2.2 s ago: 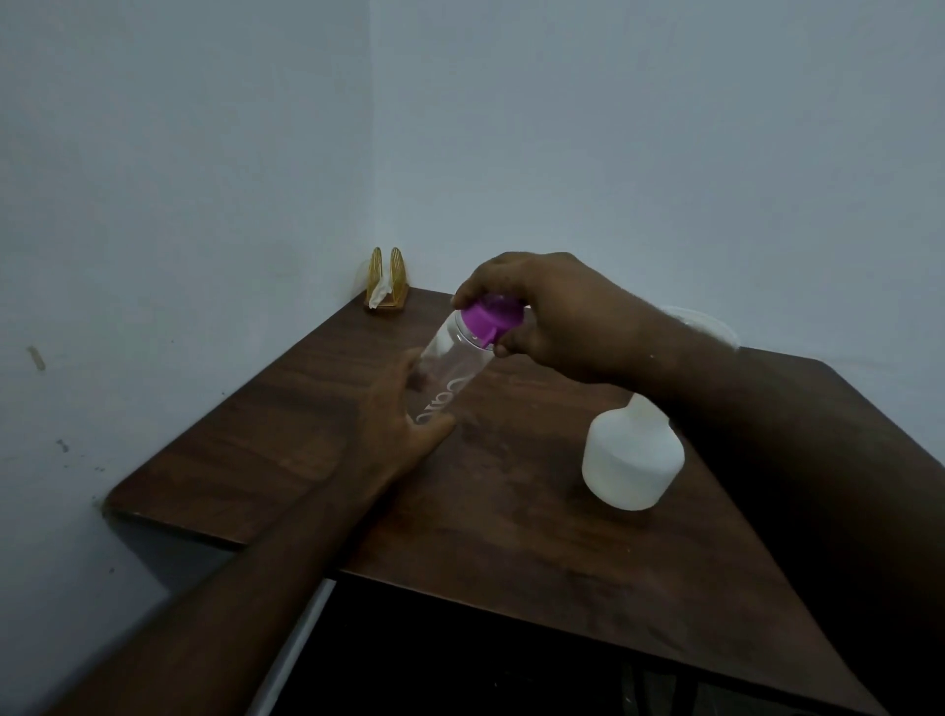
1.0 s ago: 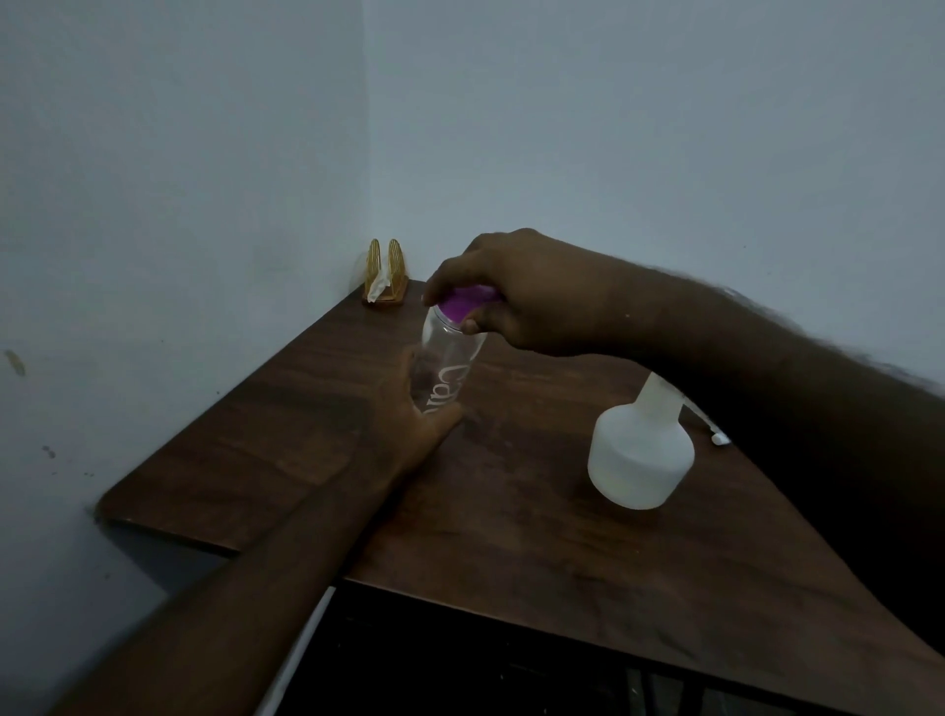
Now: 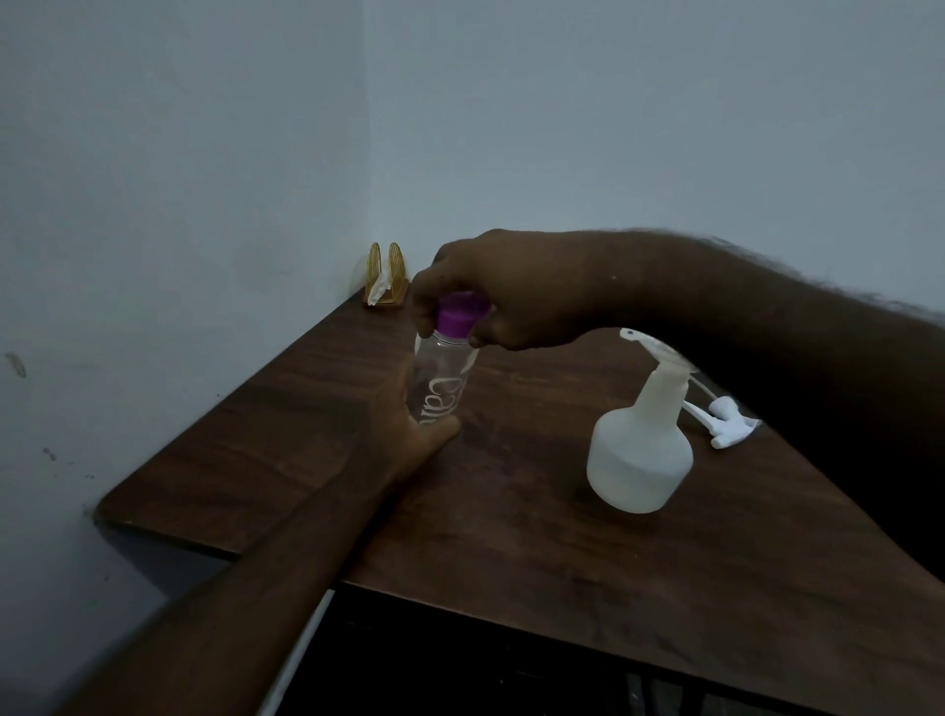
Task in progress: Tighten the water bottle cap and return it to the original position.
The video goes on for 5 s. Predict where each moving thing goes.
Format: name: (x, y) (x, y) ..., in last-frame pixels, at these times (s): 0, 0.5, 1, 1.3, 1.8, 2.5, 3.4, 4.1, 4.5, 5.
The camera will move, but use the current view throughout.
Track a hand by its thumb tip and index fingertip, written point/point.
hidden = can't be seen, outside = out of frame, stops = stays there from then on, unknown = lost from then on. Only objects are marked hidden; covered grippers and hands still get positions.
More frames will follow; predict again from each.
purple bottle cap: (462, 313) (456, 306) (449, 299) (443, 293) (473, 311) (441, 288) (446, 292) (448, 280) (450, 291) (440, 286)
left hand: (456, 423)/(430, 362) (453, 422)/(431, 369) (454, 424)/(433, 365) (457, 424)/(431, 362) (472, 428)/(451, 367) (457, 424)/(430, 370) (460, 422)/(433, 367) (458, 424)/(433, 367) (460, 425)/(433, 366) (456, 420)/(429, 361)
right hand: (474, 336)/(422, 325) (468, 330)/(414, 314) (463, 321)/(406, 293) (423, 326)/(430, 285) (406, 232)/(497, 258) (411, 314)/(442, 273) (448, 310)/(408, 288) (448, 301)/(409, 266) (399, 244)/(494, 263) (406, 223)/(439, 248)

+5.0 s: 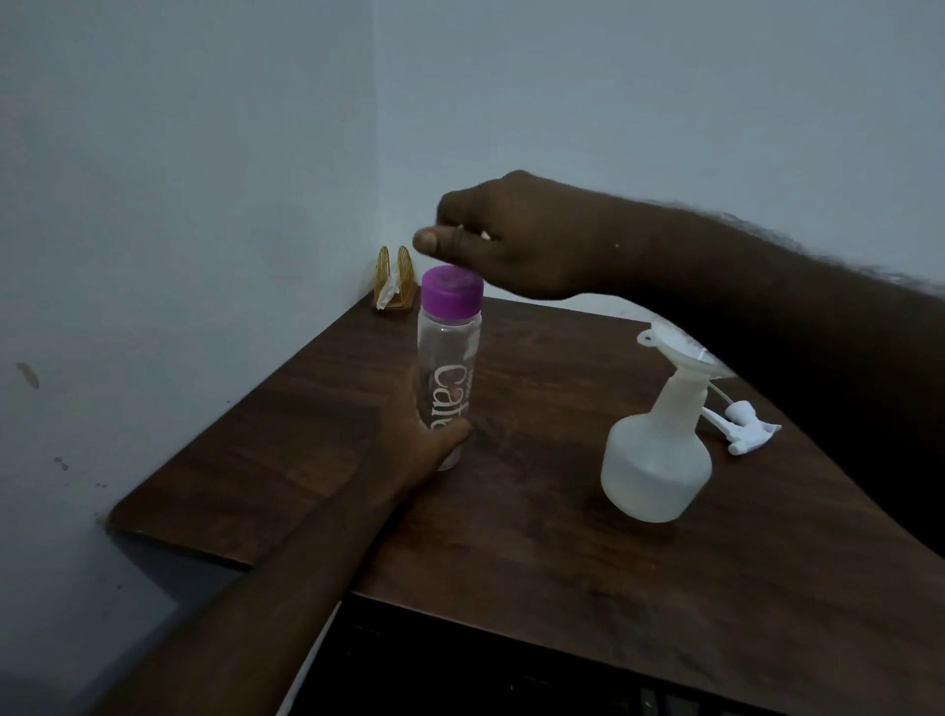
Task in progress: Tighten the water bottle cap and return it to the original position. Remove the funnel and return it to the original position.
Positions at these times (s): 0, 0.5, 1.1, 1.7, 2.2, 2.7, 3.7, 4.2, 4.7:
clear water bottle: (446, 381) (443, 380) (443, 380) (456, 331) (472, 262) (483, 249) stops
purple bottle cap: (452, 292) (441, 291) (433, 280) (461, 258) (477, 209) (489, 199) stops
left hand: (467, 426)/(439, 366) (462, 423)/(432, 366) (463, 416)/(446, 382) (465, 408)/(434, 361) (451, 346)/(442, 346) (452, 338)/(448, 343) (453, 337)/(449, 343) (447, 337)/(446, 330) (484, 392)/(482, 371)
right hand: (418, 229)/(451, 254) (425, 278)/(424, 238) (408, 285)/(442, 260) (429, 363)/(461, 334) (452, 296)/(480, 298) (463, 287)/(491, 288) (464, 282)/(491, 288) (449, 312)/(479, 310) (484, 386)/(491, 377)

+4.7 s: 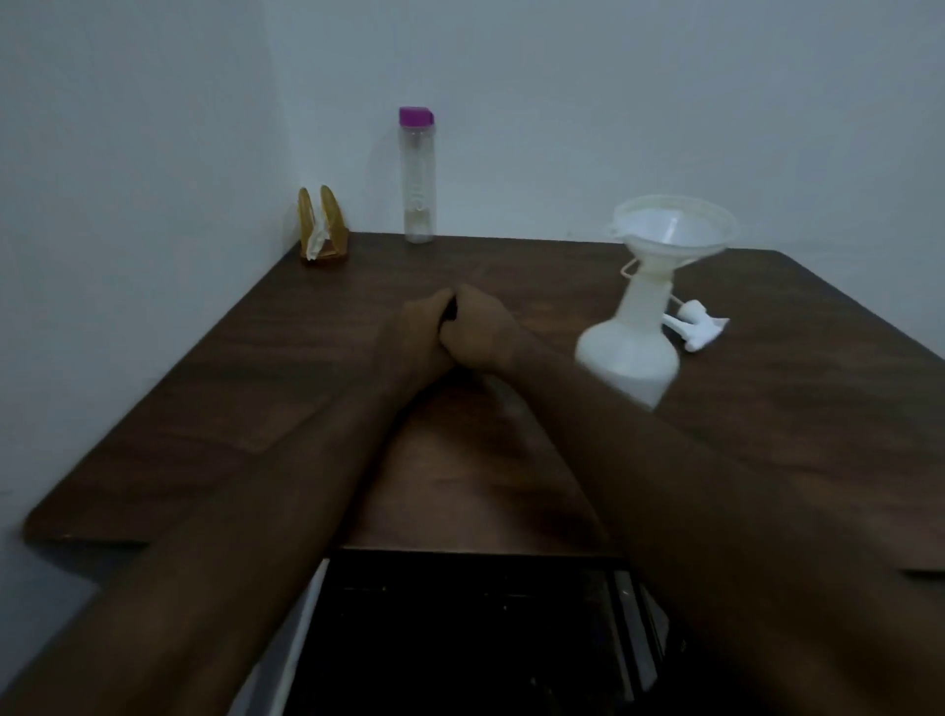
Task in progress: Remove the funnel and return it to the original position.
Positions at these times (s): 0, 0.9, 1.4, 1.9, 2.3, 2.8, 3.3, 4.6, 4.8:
white plastic funnel: (669, 235) (669, 235) (669, 235) (633, 181) (637, 184) (631, 193) (623, 199) (635, 184) (640, 176)
translucent white sprayer bottle: (631, 351) (628, 364) (602, 328) (597, 332) (601, 322) stops
left hand: (442, 327)/(436, 306) (660, 316)/(633, 293) (632, 284)/(596, 265) (613, 296)/(584, 268) (622, 291)/(586, 261) (620, 292)/(584, 262) stops
right hand: (441, 320)/(447, 310) (625, 282)/(695, 223) (647, 226)/(716, 149) (614, 198)/(615, 184) (687, 181)/(671, 169) (680, 180)/(674, 165) (665, 172)/(666, 162) (674, 169)/(670, 194) (681, 165)/(675, 193)

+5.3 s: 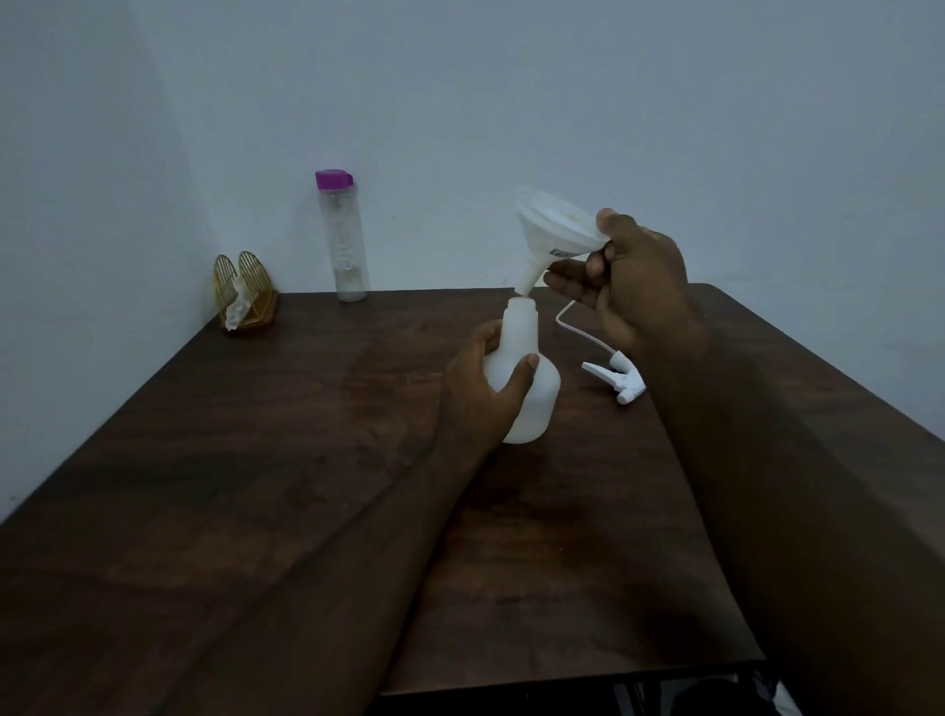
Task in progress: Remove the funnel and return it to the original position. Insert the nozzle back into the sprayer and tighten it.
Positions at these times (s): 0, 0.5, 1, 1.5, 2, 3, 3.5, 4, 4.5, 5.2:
white plastic funnel: (555, 233) (558, 242) (552, 255) (550, 258) (549, 221) (374, 297) (374, 285) (382, 286) (394, 291) (394, 291)
left hand: (531, 357)/(496, 323) (531, 355)/(498, 322) (532, 357)/(498, 323) (532, 356)/(500, 324) (510, 342)/(482, 316) (348, 362)/(345, 378) (357, 351)/(354, 362) (359, 349)/(357, 359) (358, 351)/(357, 362) (474, 394)/(462, 395)
right hand: (596, 218)/(595, 252) (592, 235)/(597, 264) (589, 248)/(590, 275) (586, 249)/(591, 280) (614, 213)/(591, 269) (388, 318)/(387, 316) (377, 310)/(375, 305) (386, 307)/(380, 304) (388, 324)/(395, 310) (518, 379)/(509, 378)

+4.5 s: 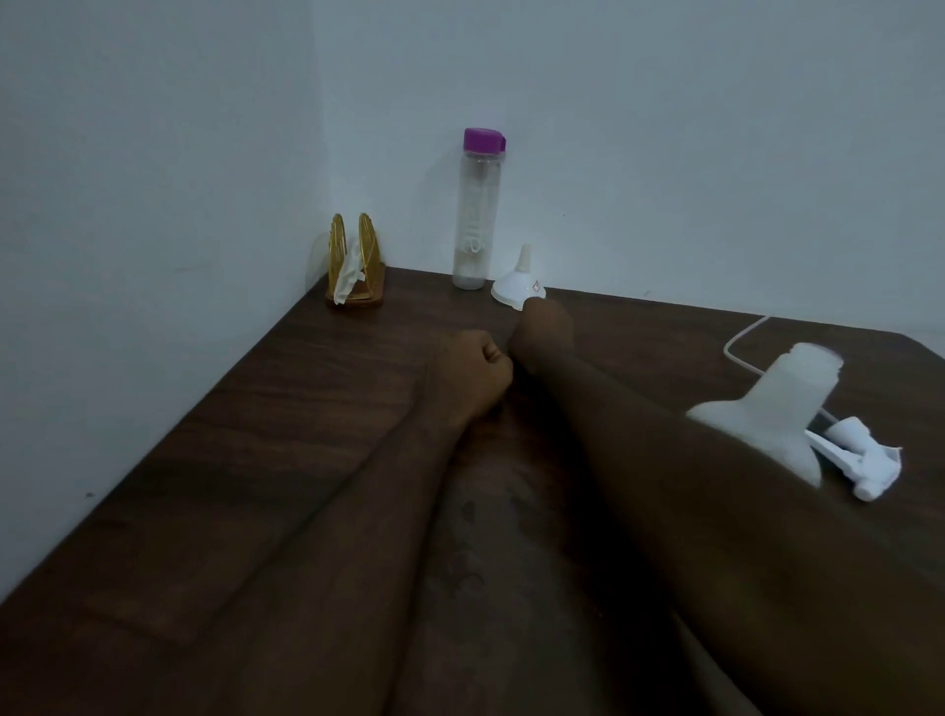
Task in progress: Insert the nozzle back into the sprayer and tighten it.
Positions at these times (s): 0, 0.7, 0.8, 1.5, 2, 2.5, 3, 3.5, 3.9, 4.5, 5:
white trigger spray nozzle with tube: (864, 459) (864, 459) (869, 452) (913, 397) outside outside outside outside outside outside outside
translucent white sprayer bottle: (768, 421) (768, 421) (768, 421) (768, 421) (768, 421) (768, 421) (768, 421) (768, 421) (768, 421) (775, 472) (753, 462)
left hand: (497, 358)/(495, 372) (733, 477)/(709, 473) (774, 505)/(748, 501) (777, 490)/(751, 494) (657, 295)/(596, 217) (727, 252)/(734, 258) (874, 262)/(867, 268) (823, 321)/(832, 323) (829, 316)/(828, 279) (875, 363)/(849, 313) (818, 399)/(788, 334)
right hand: (521, 326)/(529, 309) (830, 476)/(806, 468) (918, 445)/(895, 448) (896, 399)/(880, 420) outside outside outside outside outside outside outside

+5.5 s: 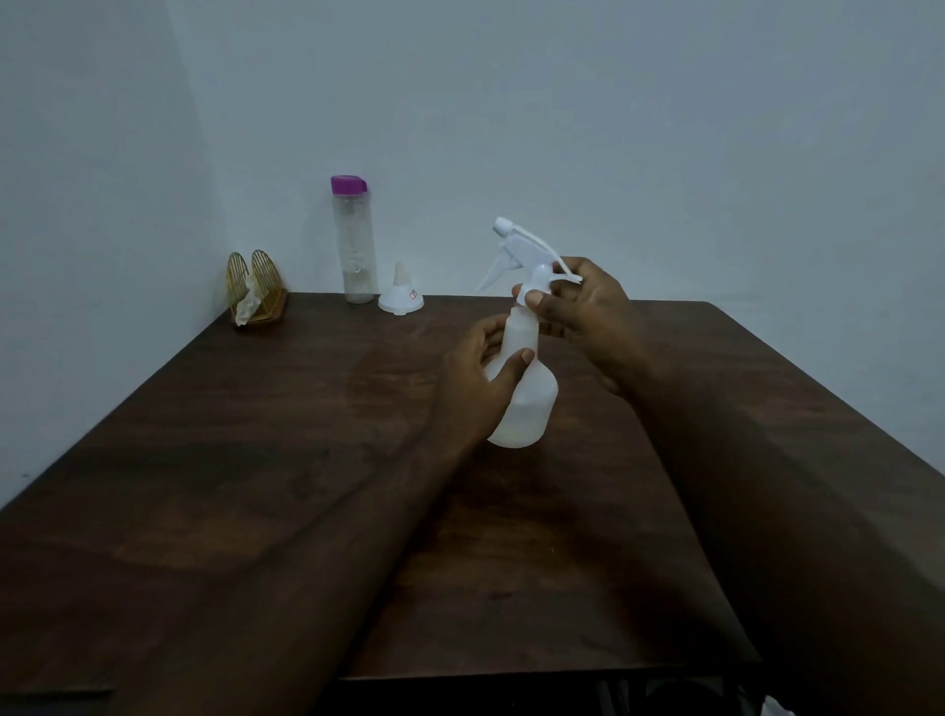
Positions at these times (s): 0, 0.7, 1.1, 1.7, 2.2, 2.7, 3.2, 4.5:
white trigger spray nozzle with tube: (527, 255) (515, 270) (513, 271) (519, 271) (517, 271) (521, 267) (513, 269) (505, 275)
left hand: (528, 350)/(508, 318) (535, 361)/(476, 314) (507, 406)/(471, 338) (538, 412)/(498, 345) (537, 413)/(497, 348) (537, 412)/(494, 343) (521, 366)/(455, 292) (525, 341)/(465, 286)
right hand: (527, 294)/(536, 270) (519, 311)/(512, 293) (519, 312)/(510, 296) (500, 317)/(520, 305) (499, 311)/(515, 307) (504, 309)/(520, 299) (505, 309)/(509, 303) (497, 317)/(520, 304)

